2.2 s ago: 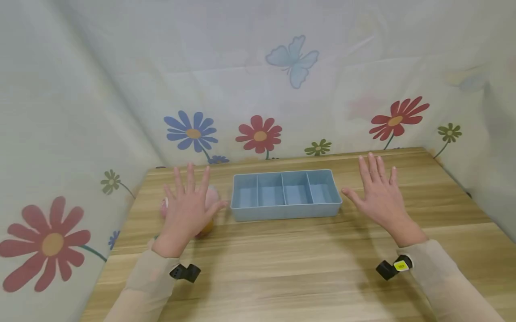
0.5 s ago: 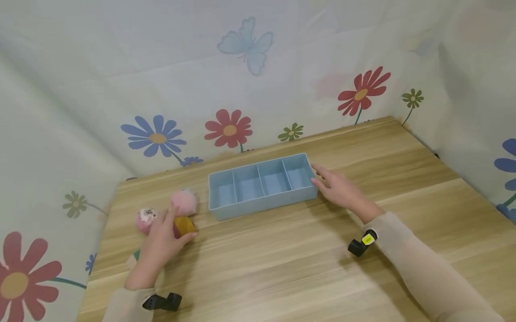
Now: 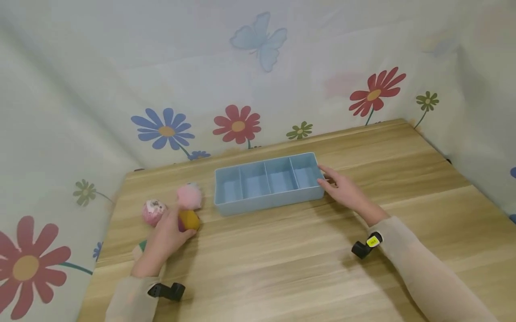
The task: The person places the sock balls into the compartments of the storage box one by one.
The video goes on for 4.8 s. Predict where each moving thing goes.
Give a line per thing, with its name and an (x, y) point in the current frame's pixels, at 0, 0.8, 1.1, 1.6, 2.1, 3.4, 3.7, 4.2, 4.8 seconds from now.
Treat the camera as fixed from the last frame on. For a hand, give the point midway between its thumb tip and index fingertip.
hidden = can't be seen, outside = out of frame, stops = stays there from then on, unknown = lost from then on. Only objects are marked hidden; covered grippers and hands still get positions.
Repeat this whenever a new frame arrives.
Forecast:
yellow and purple sock ball: (188, 221) (187, 214) (190, 201) (210, 185) (224, 181) (227, 188) stops
left hand: (187, 217) (186, 211) (191, 200) (209, 184) (222, 181) (222, 186) (216, 185) (205, 186) (191, 189)

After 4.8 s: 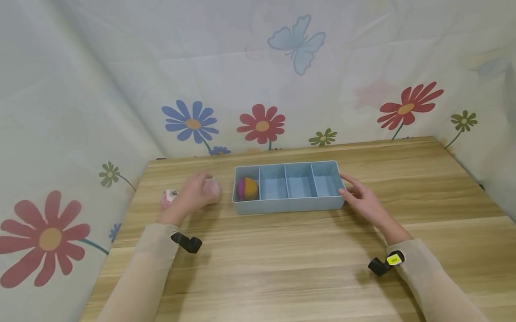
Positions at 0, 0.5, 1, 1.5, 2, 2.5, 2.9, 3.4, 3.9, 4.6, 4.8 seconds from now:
fluffy light pink sock ball: (210, 191) (210, 191) (213, 191) (218, 177) (237, 172) (251, 171) (262, 171) (274, 175) (277, 179) (275, 185) (275, 186)
left hand: (211, 184) (208, 191) (211, 191) (215, 177) (234, 173) (247, 172) (258, 173) (269, 176) (273, 178) (271, 185) (271, 182)

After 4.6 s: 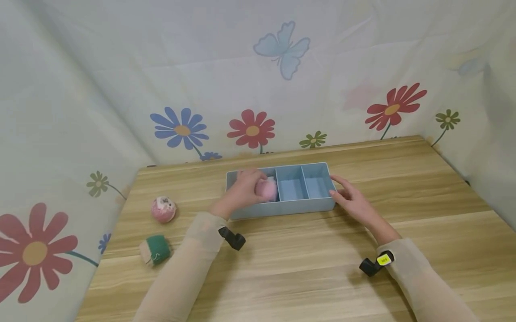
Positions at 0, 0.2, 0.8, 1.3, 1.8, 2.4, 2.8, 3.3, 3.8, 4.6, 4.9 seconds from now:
green and beige sock ball: (155, 250) (155, 250) (155, 250) (155, 250) (155, 250) (155, 250) (155, 250) (155, 250) (153, 248) (159, 239) (162, 232)
left hand: (262, 189) (262, 186) (252, 182) (240, 184) (225, 189) (205, 201) (193, 209) (174, 223) (164, 235) (165, 235) (169, 227)

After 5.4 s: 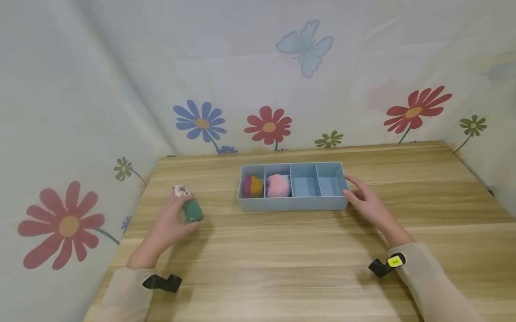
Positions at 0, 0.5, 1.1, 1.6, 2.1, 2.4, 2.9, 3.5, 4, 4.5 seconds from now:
green and beige sock ball: (190, 211) (203, 205) (222, 197) (240, 193) (247, 189) (254, 187) (262, 185) (277, 181) (294, 180) (305, 179)
left hand: (195, 208) (206, 202) (226, 196) (242, 191) (249, 187) (256, 185) (265, 183) (279, 181) (296, 180) (306, 178)

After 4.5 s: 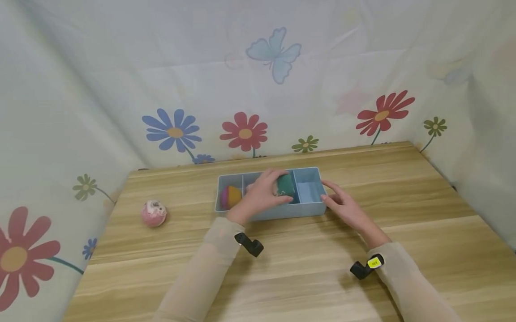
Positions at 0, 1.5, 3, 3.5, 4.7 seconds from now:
left hand: (285, 184) (263, 188) (218, 195) (203, 200) (162, 209)

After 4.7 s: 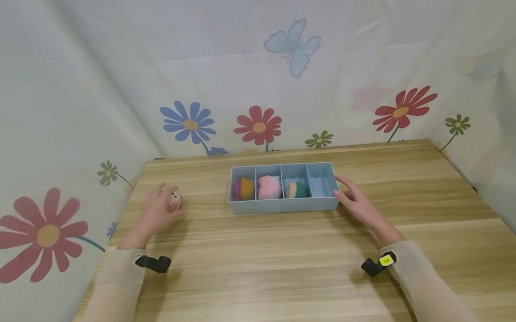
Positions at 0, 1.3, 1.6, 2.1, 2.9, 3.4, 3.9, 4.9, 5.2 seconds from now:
pink and white patterned sock ball: (170, 201) (170, 201) (172, 201) (175, 197) (195, 189) (204, 186) (215, 181) (238, 180) (244, 180)
left hand: (178, 199) (173, 200) (175, 200) (178, 196) (197, 188) (206, 185) (217, 180) (239, 182) (245, 182)

